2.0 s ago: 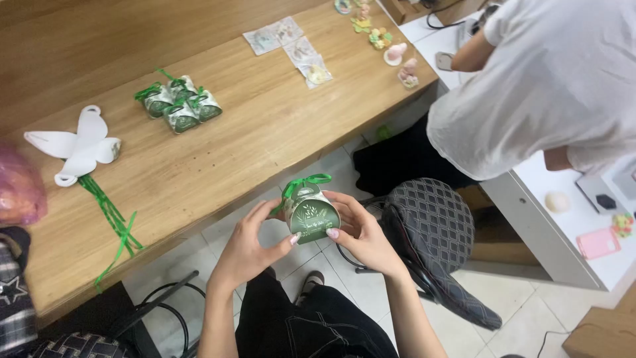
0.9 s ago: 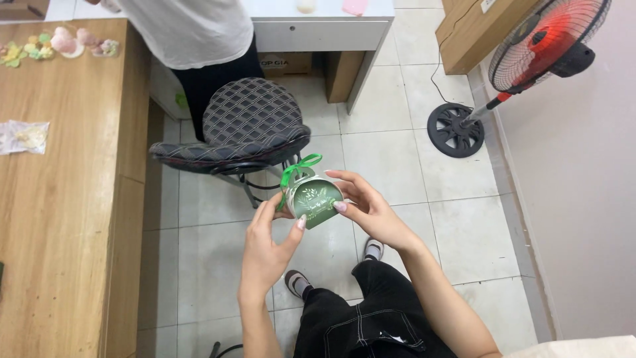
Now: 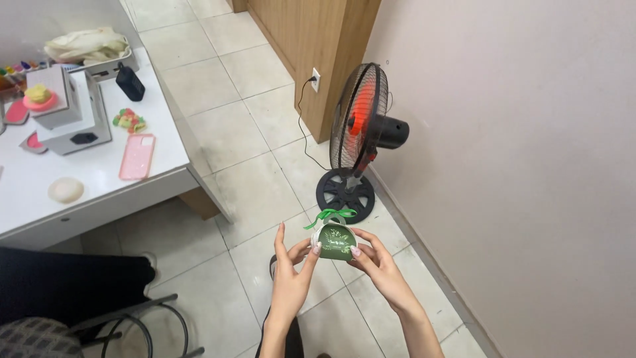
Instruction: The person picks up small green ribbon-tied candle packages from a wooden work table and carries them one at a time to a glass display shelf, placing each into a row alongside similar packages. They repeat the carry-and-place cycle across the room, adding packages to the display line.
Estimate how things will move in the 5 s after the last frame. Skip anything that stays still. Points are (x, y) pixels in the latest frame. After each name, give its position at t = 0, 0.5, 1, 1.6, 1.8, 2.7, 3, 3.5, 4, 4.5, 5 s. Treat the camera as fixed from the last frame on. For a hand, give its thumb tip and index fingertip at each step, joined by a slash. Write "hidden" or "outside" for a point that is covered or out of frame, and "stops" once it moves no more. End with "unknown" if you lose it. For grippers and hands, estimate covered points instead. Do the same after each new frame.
green ribbon-tied candle package: (334, 239) (265, 67) outside outside outside outside outside outside outside outside outside
left hand: (320, 250)/(283, 223) (258, 93)/(241, 83) (216, 15)/(201, 14) outside outside outside outside outside outside outside outside
right hand: (355, 248)/(350, 231) (291, 91)/(292, 88) (241, 4)/(239, 4) outside outside outside outside outside outside outside outside

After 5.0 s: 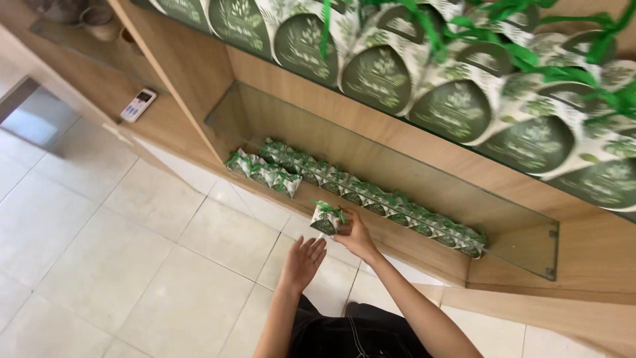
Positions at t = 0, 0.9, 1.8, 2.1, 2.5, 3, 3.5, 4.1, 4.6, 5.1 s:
green ribbon-tied candle package: (327, 219) (349, 181) (349, 187) (349, 187) hidden hidden hidden hidden hidden hidden
left hand: (303, 238)/(317, 238) (321, 184)/(342, 194) (327, 208)/(340, 216) (348, 248)/(360, 258) (406, 320)/(413, 336) outside outside outside outside outside
right hand: (332, 237)/(344, 209) (348, 200)/(365, 193) (383, 245)/(404, 237) (404, 326)/(422, 320) outside outside outside outside outside outside

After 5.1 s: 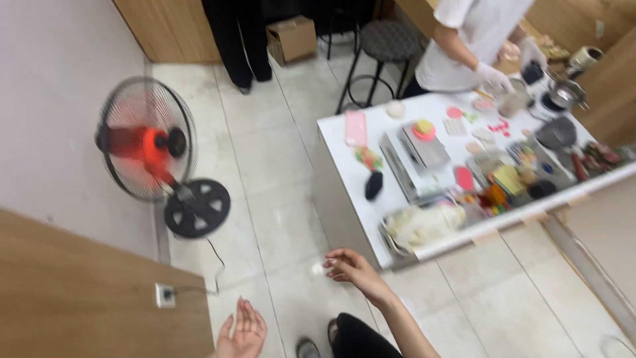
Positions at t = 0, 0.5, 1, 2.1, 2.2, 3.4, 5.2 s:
right hand: (336, 263)/(329, 260) (343, 146)/(340, 145) (325, 95)/(324, 99) outside outside outside outside

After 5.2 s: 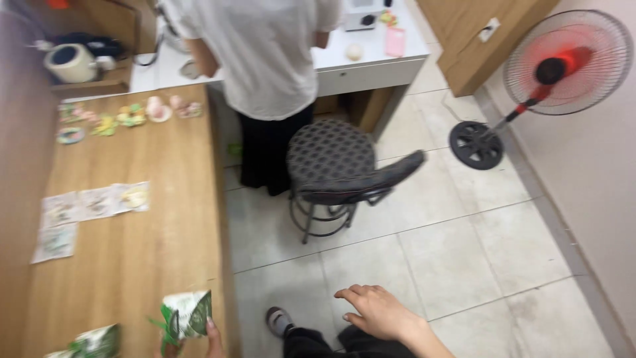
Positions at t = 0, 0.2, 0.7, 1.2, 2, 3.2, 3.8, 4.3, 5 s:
green ribbon-tied candle package: hidden (295, 251) (472, 179) (517, 117) (521, 27) outside outside outside outside
right hand: (348, 315)/(339, 293) (424, 295)/(415, 274) (532, 269)/(524, 260) (544, 129)/(558, 104) (526, 41)/(524, 28) outside outside outside outside

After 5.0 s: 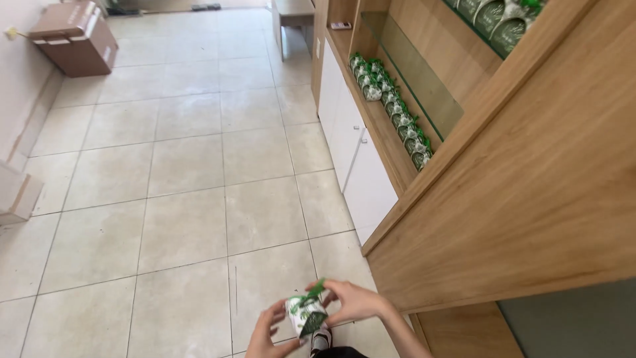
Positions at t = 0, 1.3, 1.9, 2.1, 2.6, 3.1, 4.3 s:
green ribbon-tied candle package: (307, 313) (342, 119) (347, 116) (348, 123) (340, 131) (340, 131) hidden
left hand: (301, 345)/(284, 304) (286, 116)/(289, 114) (321, 98)/(328, 114) (329, 103)/(338, 123) (333, 112)/(334, 133) (308, 136)/(295, 153) (260, 214)/(235, 228)
right hand: (325, 328)/(307, 289) (333, 110)/(349, 109) (341, 109)/(356, 108) (343, 114)/(354, 119) (336, 118)/(355, 126) (262, 150)/(266, 167) (127, 219)/(116, 235)

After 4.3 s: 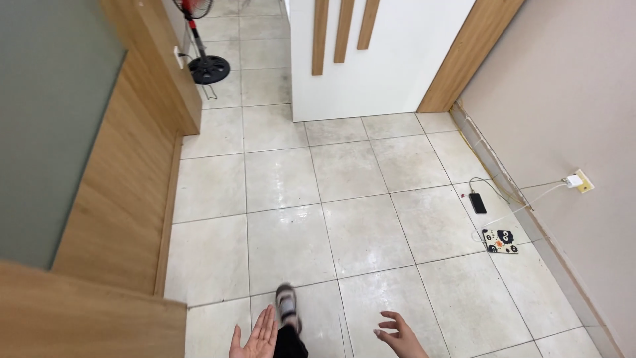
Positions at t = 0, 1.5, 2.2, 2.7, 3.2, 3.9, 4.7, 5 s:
left hand: (236, 329)/(267, 315) (208, 86)/(220, 87) outside unknown
right hand: (376, 328)/(383, 316) outside/(321, 2) outside outside outside outside outside outside

